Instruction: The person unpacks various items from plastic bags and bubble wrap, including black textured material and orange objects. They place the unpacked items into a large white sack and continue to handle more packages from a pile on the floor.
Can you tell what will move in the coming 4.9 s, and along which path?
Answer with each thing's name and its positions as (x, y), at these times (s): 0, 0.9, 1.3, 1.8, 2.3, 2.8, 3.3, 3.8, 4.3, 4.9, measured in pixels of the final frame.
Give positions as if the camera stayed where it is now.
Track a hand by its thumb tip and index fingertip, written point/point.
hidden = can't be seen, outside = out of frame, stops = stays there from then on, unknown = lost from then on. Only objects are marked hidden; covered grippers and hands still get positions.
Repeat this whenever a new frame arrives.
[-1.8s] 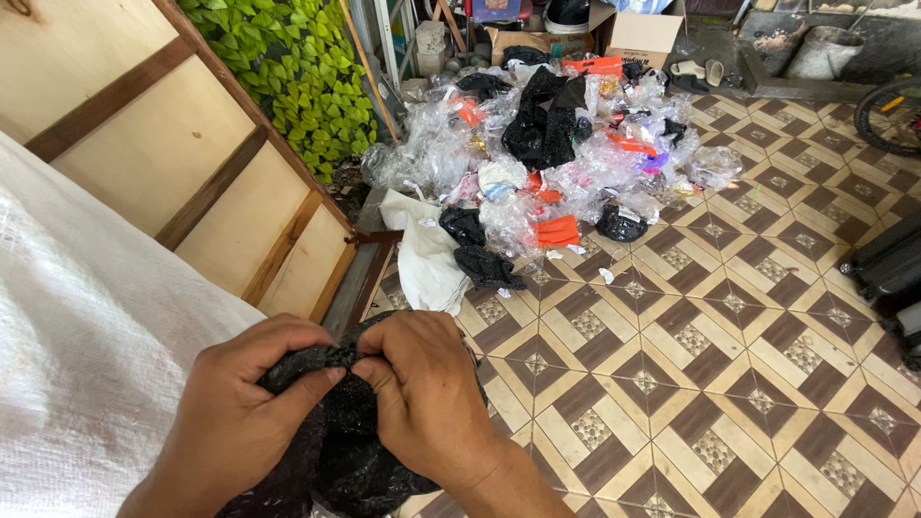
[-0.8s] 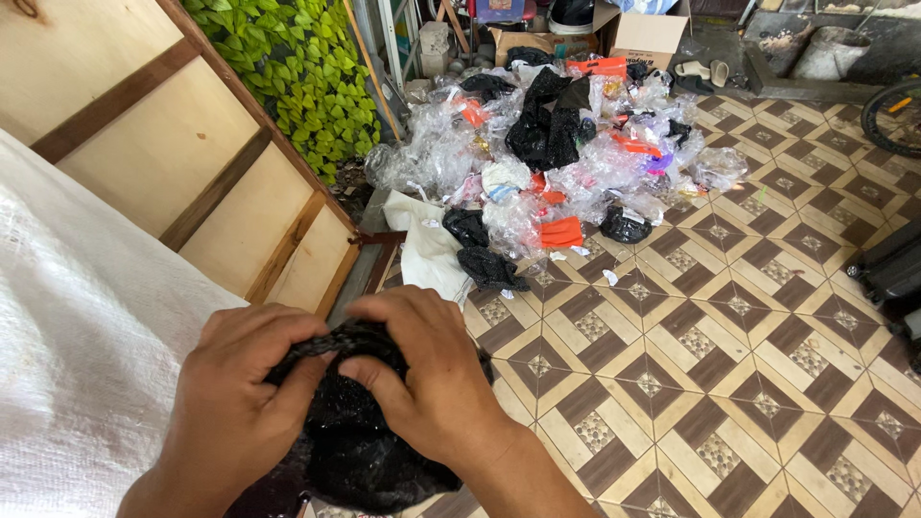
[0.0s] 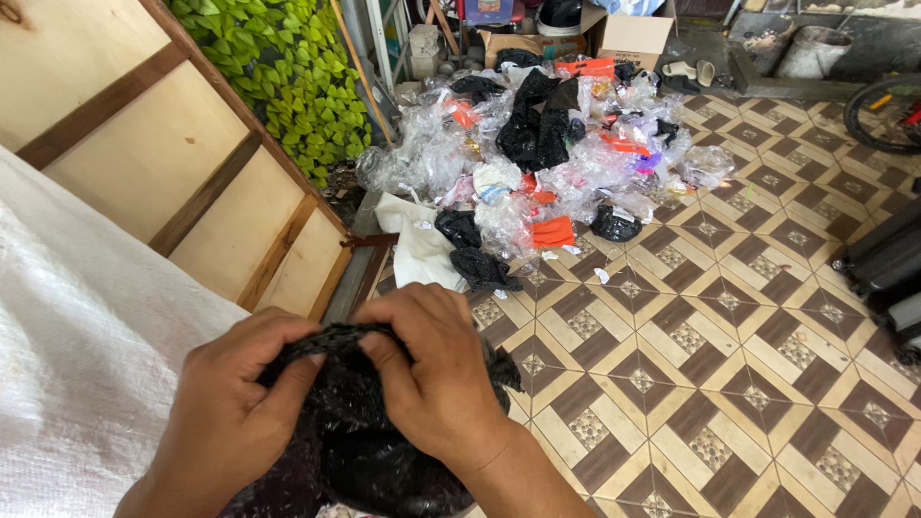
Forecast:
black bubble wrap: (357, 420) (337, 413) (325, 425) (287, 429) (240, 467) (227, 414) (237, 415) (240, 420) (258, 438) (275, 411)
left hand: (316, 355)/(322, 335) (309, 356)/(314, 330) (303, 366)/(309, 343) (263, 385)/(262, 355) (222, 389)/(221, 384) (220, 387)/(212, 372) (226, 379)/(220, 370) (228, 377)/(220, 362) (222, 377)/(216, 364) (266, 391)/(266, 366)
right hand: (365, 337)/(364, 326) (363, 354)/(351, 334) (331, 359)/(330, 335) (319, 371)/(294, 355) (235, 376)/(245, 365) (220, 375)/(233, 368) (234, 363)/(240, 356) (231, 380)/(239, 353) (268, 356)/(273, 347) (279, 355)/(282, 340)

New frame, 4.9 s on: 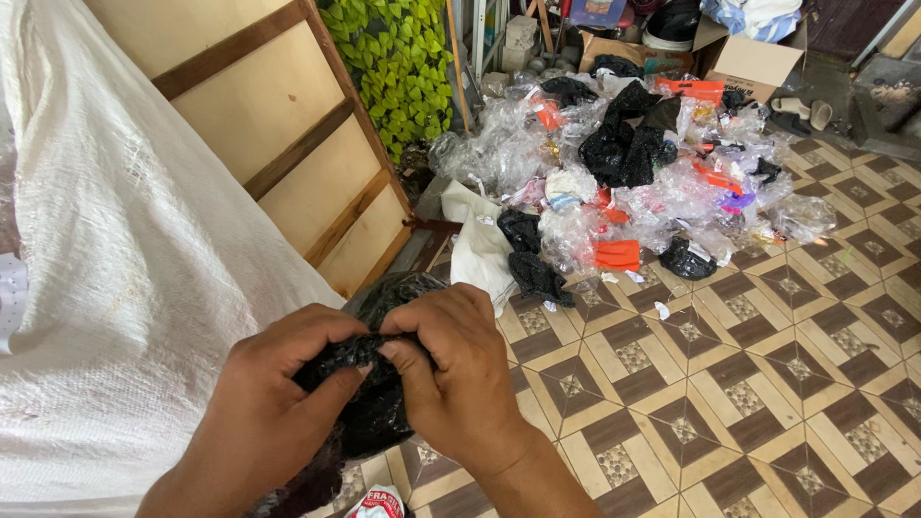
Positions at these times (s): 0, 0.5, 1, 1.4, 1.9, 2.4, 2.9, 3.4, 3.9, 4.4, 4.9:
black bubble wrap: (368, 391) (384, 413) (432, 387) (432, 390) (412, 397) (403, 384) (397, 391) (395, 408) (386, 409) (388, 404) (396, 382)
left hand: (358, 368)/(361, 345) (363, 354)/(368, 333) (396, 354)/(404, 304) (391, 342)/(401, 312) (387, 350)/(395, 330) (390, 359)/(397, 332) (393, 356)/(395, 319) (377, 352)/(384, 326) (368, 355)/(377, 342) (358, 362)/(364, 338) (355, 344)/(356, 318)
right hand: (383, 340)/(390, 327) (390, 349)/(400, 322) (470, 347)/(471, 310) (463, 357)/(458, 324) (428, 339)/(430, 335) (429, 342)/(423, 329) (419, 336)/(420, 320) (413, 345)/(411, 328) (409, 355)/(421, 324) (424, 364)/(416, 338) (432, 351)/(444, 318)

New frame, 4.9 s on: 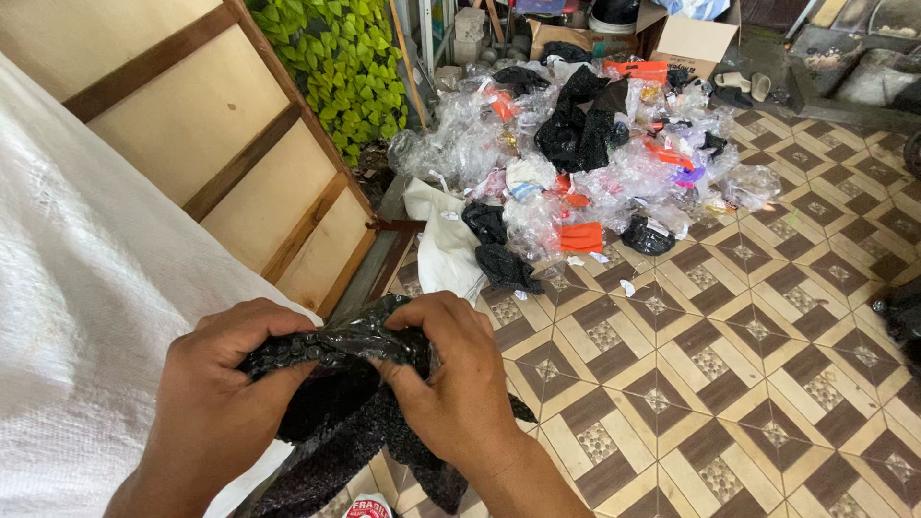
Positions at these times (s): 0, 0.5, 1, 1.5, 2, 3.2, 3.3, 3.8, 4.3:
black bubble wrap: (354, 396) (372, 424) (375, 398) (364, 414) (358, 394) (349, 426) (326, 427) (338, 415) (338, 419)
left hand: (310, 361)/(309, 334) (359, 375)/(362, 354) (354, 366)/(352, 338) (341, 366)/(347, 348) (325, 360)/(334, 337) (326, 370)/(336, 352) (319, 374)/(334, 367) (326, 384)/(323, 349) (301, 368)/(310, 347)
right hand: (389, 360)/(398, 325) (389, 378)/(392, 324) (406, 340)/(405, 331) (389, 355)/(388, 325) (378, 357)/(373, 332) (347, 368)/(349, 334) (331, 400)/(339, 332) (367, 378)/(351, 339) (340, 383)/(355, 327)

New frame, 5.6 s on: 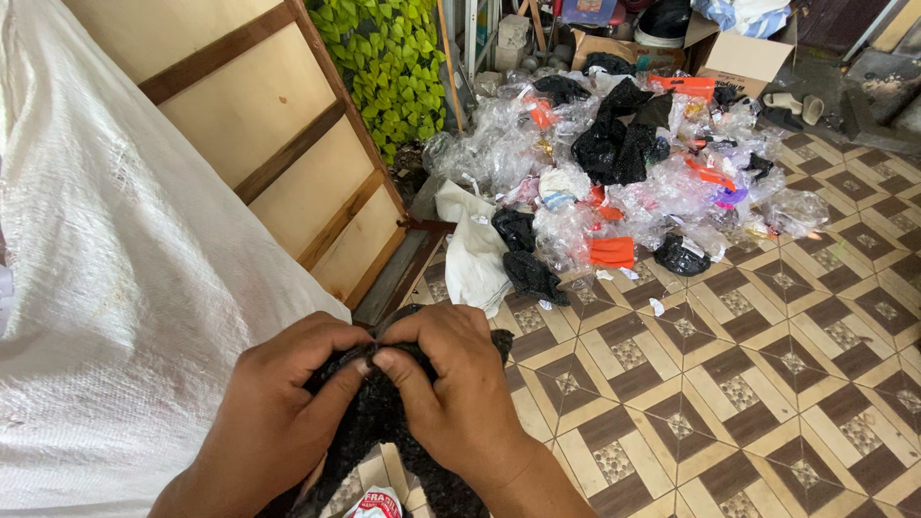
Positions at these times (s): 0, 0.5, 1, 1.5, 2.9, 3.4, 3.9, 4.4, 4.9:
black bubble wrap: (374, 406) (377, 407) (375, 416) (367, 411) (345, 392) (358, 374) (335, 356) (358, 368) (341, 371)
left hand: (363, 364)/(364, 341) (356, 366)/(365, 345) (365, 364)/(372, 347) (358, 358)/(361, 354) (314, 331)/(316, 325) (349, 390)/(332, 294) (350, 367)/(311, 322) (355, 367)/(354, 354) (339, 362)/(342, 349)
right hand: (379, 354)/(389, 343) (385, 356)/(394, 349) (378, 358)/(389, 353) (383, 373)/(385, 349) (351, 409)/(381, 296) (400, 327)/(403, 312) (420, 280)/(402, 310) (365, 347)/(366, 334) (362, 350)/(361, 337)

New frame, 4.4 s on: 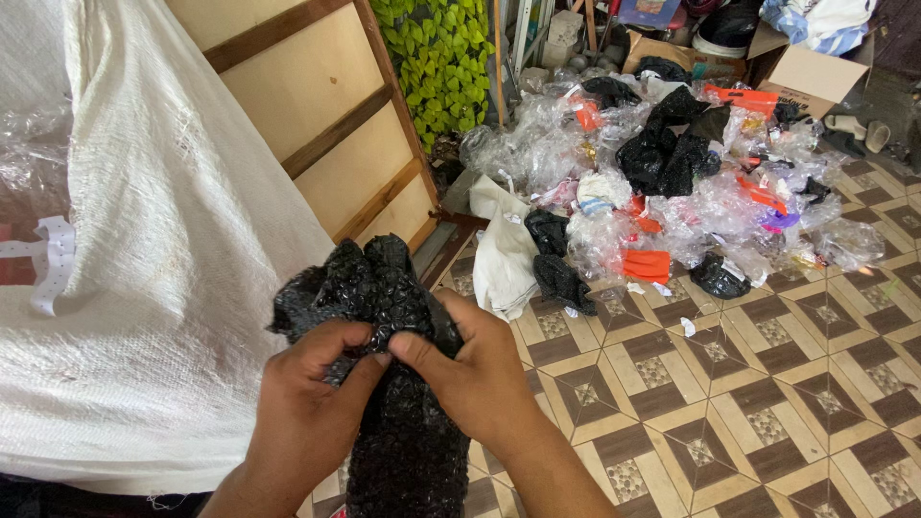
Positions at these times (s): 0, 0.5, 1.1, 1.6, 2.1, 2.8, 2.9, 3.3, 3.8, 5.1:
black bubble wrap: (389, 360) (373, 361) (378, 366) (364, 371) (369, 362) (398, 329) (399, 338) (378, 335) (386, 345) (369, 355)
left hand: (385, 358)/(385, 345) (371, 352)/(374, 338) (384, 365)/(391, 348) (378, 360)/(382, 342) (391, 356)/(386, 336) (406, 381)/(404, 342) (394, 370)/(396, 360) (385, 369)/(381, 344) (342, 340)/(368, 317) (385, 349)/(390, 349)
right hand: (399, 339)/(400, 327) (396, 343)/(394, 329) (397, 337)/(408, 318) (400, 345)/(410, 331) (410, 334)/(410, 320) (447, 306)/(451, 280) (431, 315)/(441, 275) (411, 333)/(428, 279) (422, 332)/(427, 320) (405, 336)/(408, 315)

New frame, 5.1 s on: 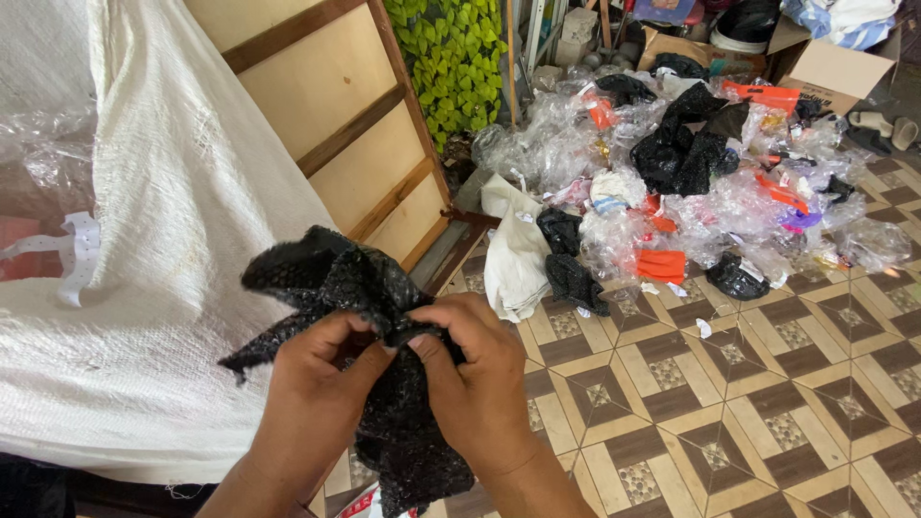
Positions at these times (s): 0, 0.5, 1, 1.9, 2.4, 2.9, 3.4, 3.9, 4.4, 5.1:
black bubble wrap: (377, 353) (379, 348) (369, 349) (389, 376) (339, 361) (305, 268) (221, 270) (37, 122) (30, 167) (20, 235)
left hand: (393, 347)/(398, 347) (402, 357)/(393, 312) (389, 346)/(389, 326) (399, 355)/(396, 315) (287, 316)/(289, 287) (204, 443)/(226, 352) (160, 347)/(93, 295) (193, 331)/(137, 329) (131, 298)/(134, 304) (171, 429)/(160, 375)
right hand: (413, 334)/(415, 314) (420, 340)/(419, 332) (416, 341)/(413, 326) (397, 343)/(409, 298) (356, 440)/(376, 334) (346, 333)/(332, 335) (242, 324)/(264, 276) (63, 163)/(53, 125) (149, 320)/(147, 329) (259, 250)/(245, 212)

